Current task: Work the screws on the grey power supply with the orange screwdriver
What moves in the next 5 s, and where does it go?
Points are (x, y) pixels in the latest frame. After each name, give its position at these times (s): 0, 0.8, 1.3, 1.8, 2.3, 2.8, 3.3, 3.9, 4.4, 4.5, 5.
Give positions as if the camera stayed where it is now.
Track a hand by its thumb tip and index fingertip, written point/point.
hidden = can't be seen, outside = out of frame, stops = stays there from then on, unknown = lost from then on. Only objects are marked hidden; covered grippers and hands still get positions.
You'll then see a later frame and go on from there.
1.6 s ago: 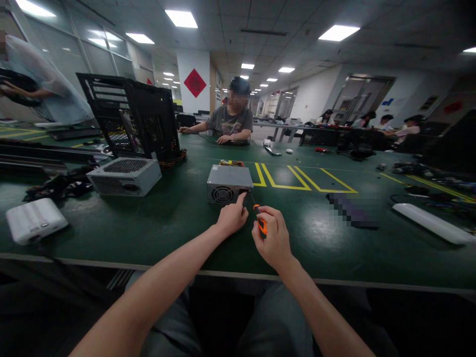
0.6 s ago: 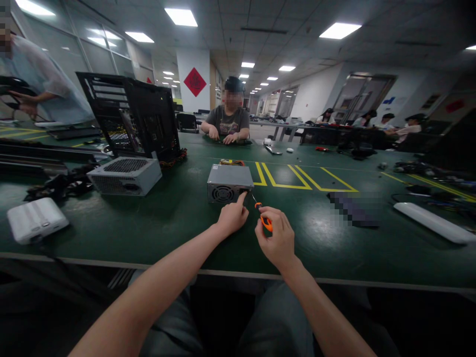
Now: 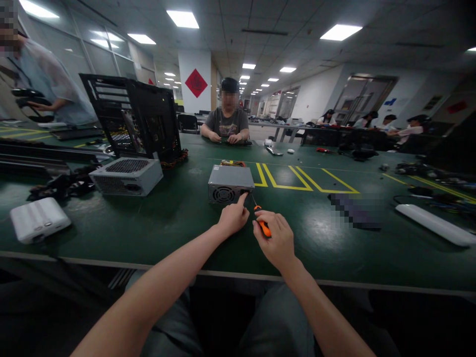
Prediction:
right hand: (245, 231)/(243, 229) (244, 231)/(242, 229) (248, 225)/(253, 221) (244, 232)/(241, 227) (244, 229)/(244, 224) (244, 229)/(245, 224) (243, 228)/(246, 220) (238, 232)/(240, 226) stops

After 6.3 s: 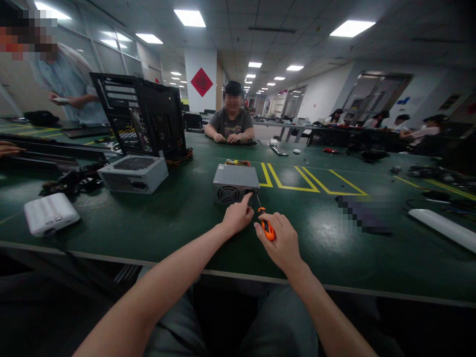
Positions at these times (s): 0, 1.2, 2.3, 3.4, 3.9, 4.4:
right hand: (245, 232)/(246, 228) (244, 233)/(246, 227) (248, 231)/(248, 224) (252, 229)/(254, 220) (248, 231)/(249, 225) (244, 233)/(245, 227)

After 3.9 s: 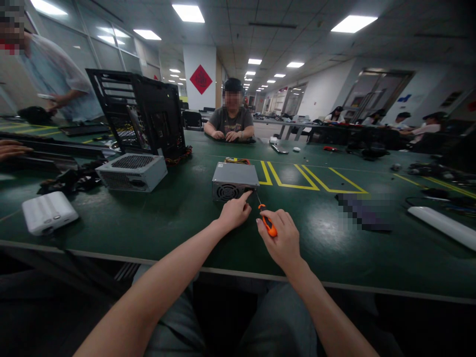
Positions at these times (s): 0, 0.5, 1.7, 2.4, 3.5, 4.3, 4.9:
left hand: (233, 212)/(236, 196) (233, 212)/(237, 196) (232, 207)/(236, 196) (227, 201)/(233, 186) (225, 198)/(232, 185) (227, 204)/(238, 194) (229, 206)/(239, 194)
right hand: (248, 228)/(248, 223) (244, 231)/(244, 225) (247, 233)/(244, 226) (249, 228)/(249, 221) (248, 238)/(245, 230) (257, 226)/(254, 227) (255, 227)/(252, 226)

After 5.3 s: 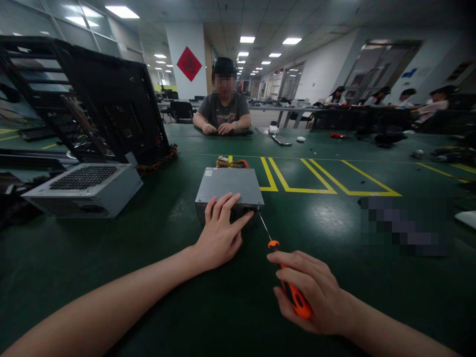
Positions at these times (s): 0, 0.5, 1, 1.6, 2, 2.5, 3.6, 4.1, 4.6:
orange and black screwdriver: (277, 255) (275, 254) (275, 255) (276, 253) (275, 253) (274, 253) (274, 254) (273, 255) (268, 256)
right hand: (268, 297)/(262, 288) (265, 299)/(257, 289) (268, 297)/(257, 288) (265, 300)/(260, 289) (269, 295)/(259, 289) (265, 295)/(259, 290) (258, 302)/(254, 288) (254, 307)/(253, 295) (252, 308)/(251, 297)

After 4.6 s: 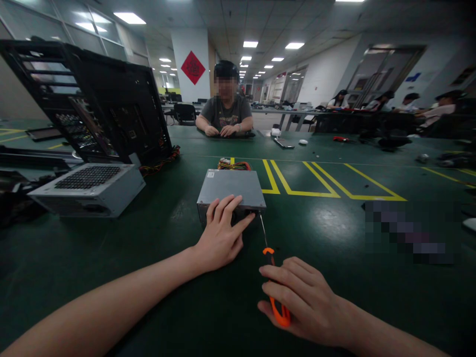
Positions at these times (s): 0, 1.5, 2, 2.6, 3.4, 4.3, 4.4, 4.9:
right hand: (254, 312)/(253, 301) (261, 318)/(251, 304) (259, 318)/(252, 303) (265, 315)/(254, 303) (259, 310)/(260, 301) (256, 313)/(255, 289) (257, 314)/(259, 289) (268, 301)/(272, 309)

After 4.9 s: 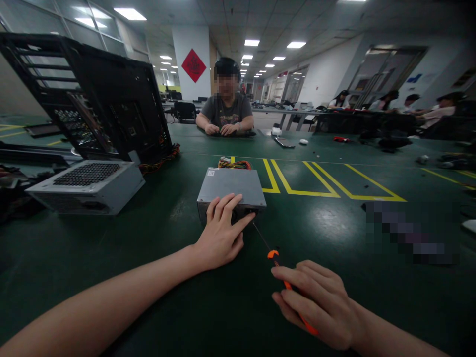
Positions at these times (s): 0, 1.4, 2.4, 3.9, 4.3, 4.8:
orange and black screwdriver: (277, 261) (279, 256) (292, 272) (286, 271) stops
left hand: (227, 240)/(241, 220) (227, 240)/(241, 221) (229, 247)/(241, 225) (228, 244)/(238, 232) (231, 244)/(242, 224) (229, 247)/(242, 225)
right hand: (268, 300)/(271, 308) (269, 309)/(264, 299) (262, 296)/(260, 290) (258, 302)/(256, 287) (257, 299)/(256, 283) (260, 300)/(260, 281)

